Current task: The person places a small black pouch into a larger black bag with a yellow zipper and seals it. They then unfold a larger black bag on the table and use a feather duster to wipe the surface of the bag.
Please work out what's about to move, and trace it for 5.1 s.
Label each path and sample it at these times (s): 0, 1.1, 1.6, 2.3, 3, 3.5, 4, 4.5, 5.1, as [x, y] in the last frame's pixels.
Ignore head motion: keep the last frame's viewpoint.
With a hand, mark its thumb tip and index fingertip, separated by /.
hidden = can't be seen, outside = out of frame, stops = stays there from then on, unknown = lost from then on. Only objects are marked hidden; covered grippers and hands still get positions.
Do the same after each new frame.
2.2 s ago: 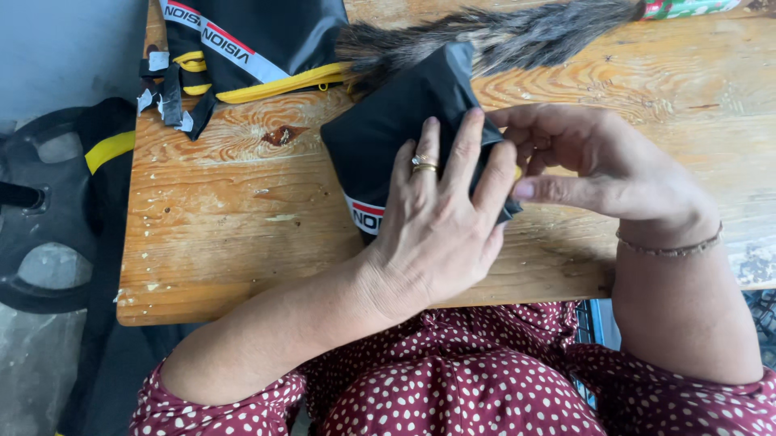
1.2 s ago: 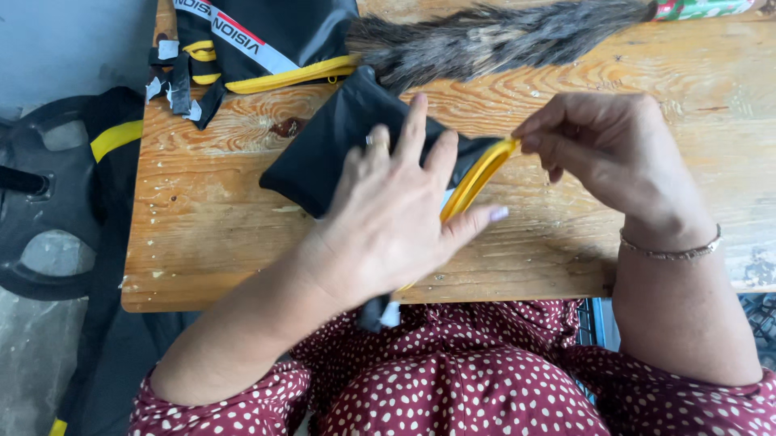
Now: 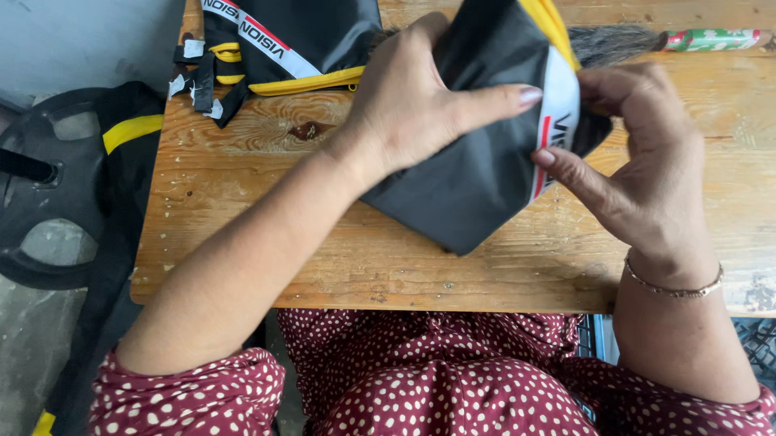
small black pouch with yellow zipper: [485, 133] [478, 148] [401, 172] [403, 174] [412, 191] [412, 192] [411, 195] [419, 205] [426, 219]
left hand: [529, 95]/[495, 58] [500, 56]/[518, 57] [543, 99]/[455, 99] [507, 82]/[451, 87] [516, 110]/[449, 116] [511, 117]/[472, 131] [516, 107]/[481, 116] [526, 131]/[496, 137] [529, 143]/[502, 138]
right hand: [537, 150]/[574, 81] [518, 104]/[548, 108] [486, 143]/[498, 147] [481, 166]/[494, 162] [480, 175]/[489, 170] [474, 179]/[488, 174] [523, 130]/[504, 153] [525, 132]/[530, 117] [552, 122]/[545, 116]

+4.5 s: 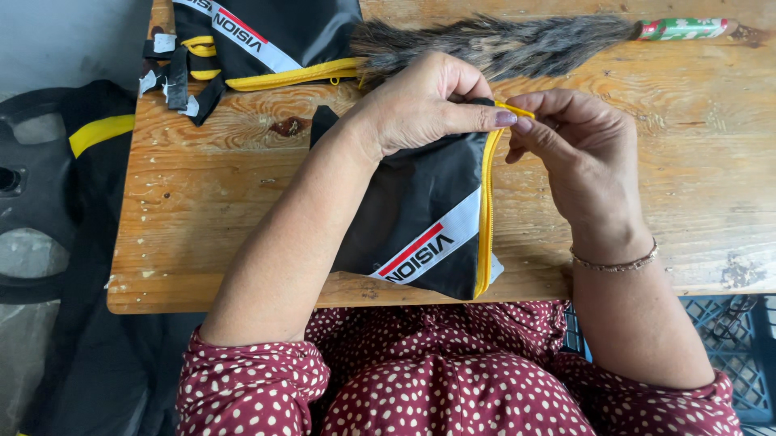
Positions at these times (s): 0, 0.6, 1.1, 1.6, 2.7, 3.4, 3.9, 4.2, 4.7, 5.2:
small black pouch with yellow zipper: [410, 200] [418, 214] [415, 206] [389, 163] [403, 172] [409, 203] [409, 205] [399, 204] [442, 191] [443, 96]
left hand: [516, 121]/[485, 128] [519, 133]/[491, 129] [512, 103]/[492, 116] [439, 43]/[404, 67] [445, 164]/[425, 106] [449, 208]/[421, 147] [436, 204]/[414, 140] [414, 183]/[346, 135] [432, 113]/[411, 114] [418, 37]/[390, 17]
right hand: [514, 123]/[518, 108] [541, 111]/[533, 106] [537, 113]/[531, 108] [486, 184]/[474, 189] [481, 177]/[504, 81] [424, 228]/[428, 145] [430, 208]/[421, 139] [456, 166]/[516, 84] [461, 155]/[503, 93] [470, 147]/[467, 70]

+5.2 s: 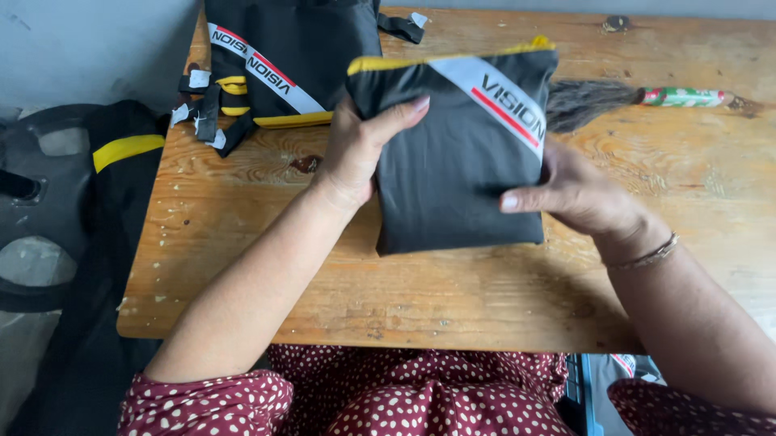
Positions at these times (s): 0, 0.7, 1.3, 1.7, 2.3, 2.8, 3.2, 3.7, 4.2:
small black pouch with yellow zipper: [458, 151] [472, 150] [472, 159] [466, 155] [463, 234] [463, 243] [465, 241] [471, 238] [464, 219]
left hand: [439, 98]/[413, 77] [455, 188]/[449, 136] [446, 186]/[451, 149] [440, 170]/[441, 149] [435, 157]/[409, 152] [487, 207]/[469, 156] [489, 224]/[462, 153] [488, 264]/[465, 146] [497, 302]/[477, 164]
right hand: [482, 201]/[481, 127] [500, 200]/[494, 144] [491, 238]/[485, 148] [520, 207]/[490, 155] [531, 164]/[567, 188] [474, 241]/[481, 160] [472, 238]/[477, 163] [474, 235]/[475, 156] [467, 239]/[469, 165]

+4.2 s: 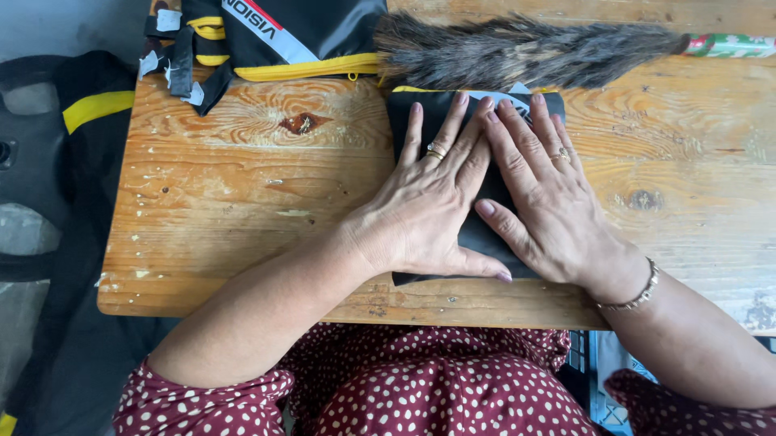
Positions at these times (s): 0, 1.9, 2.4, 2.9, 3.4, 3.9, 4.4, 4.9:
small black pouch with yellow zipper: [479, 184] [498, 178] [634, 224] [650, 324] [554, 313] [538, 317] [536, 348] hidden
left hand: [510, 276]/[497, 120] [470, 125]/[464, 113] [572, 232]/[556, 194] [604, 294]/[601, 276] [542, 354]/[530, 323] [522, 355]/[517, 329] [510, 353]/[506, 354] [492, 417]/[495, 410]

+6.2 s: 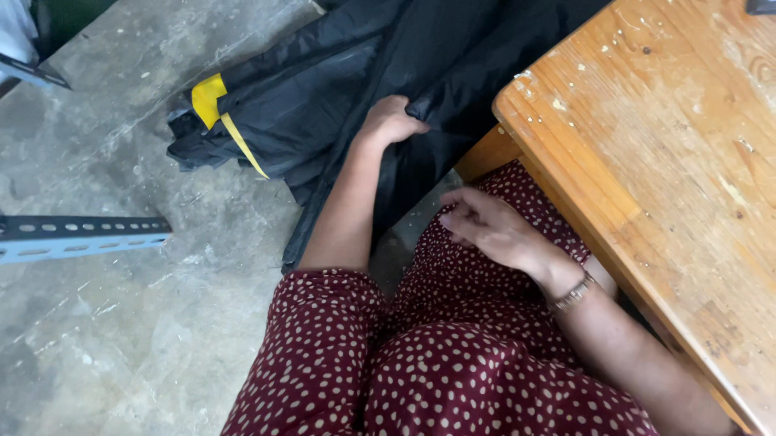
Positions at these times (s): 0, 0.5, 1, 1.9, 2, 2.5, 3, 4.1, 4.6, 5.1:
long folded black waterproof fabric: [424, 103] [401, 126] [374, 136] [345, 116] [362, 101] [647, 136] [712, 150] outside outside outside
left hand: [429, 129]/[410, 116] [355, 180]/[353, 152] [346, 244]/[337, 202] [292, 165]/[290, 157] [310, 145]/[305, 148] [494, 93]/[441, 91] [643, 109]/[605, 73] outside outside outside
right hand: [445, 219]/[439, 204] [415, 161]/[426, 168] [365, 151]/[373, 160] [360, 175]/[366, 172] [379, 171]/[387, 166] [518, 212]/[519, 207] [647, 250]/[693, 233] outside outside outside

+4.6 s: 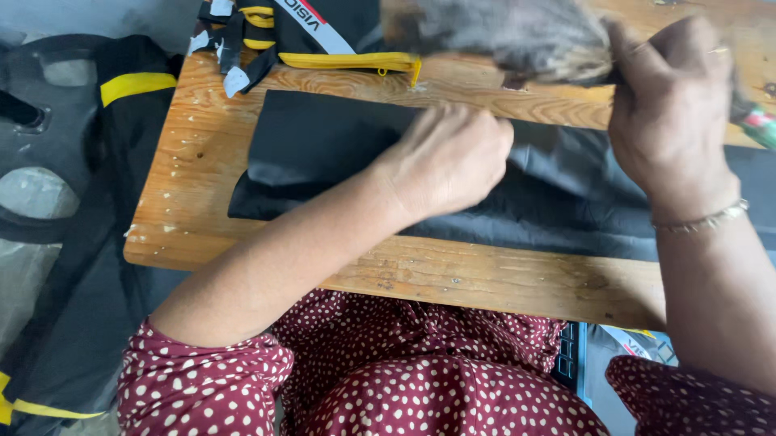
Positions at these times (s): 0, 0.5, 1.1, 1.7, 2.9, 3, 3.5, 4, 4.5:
long folded black waterproof fabric: [515, 182] [506, 148] [509, 152] [514, 149] [515, 140] [516, 140] [529, 140] [527, 148] [519, 149]
feather duster with green handle: [594, 55] [630, 82] [654, 112] [684, 115] [483, 127] [480, 132] [510, 139] [655, 113] [690, 127]
left hand: [492, 143]/[482, 155] [498, 57]/[473, 52] [470, 112]/[448, 66] [471, 98]/[430, 107] [433, 141]/[400, 126] [428, 138]/[395, 102] [425, 135]/[393, 107] [414, 111]/[394, 91] [482, 124]/[457, 74]
right hand: [632, 61]/[610, 21] [639, 105]/[658, 9] [664, 144]/[655, 132] [683, 144]/[675, 143] [493, 150]/[467, 120] [493, 150]/[470, 118] [514, 161]/[494, 126] [669, 145]/[662, 103] [704, 152]/[697, 159]

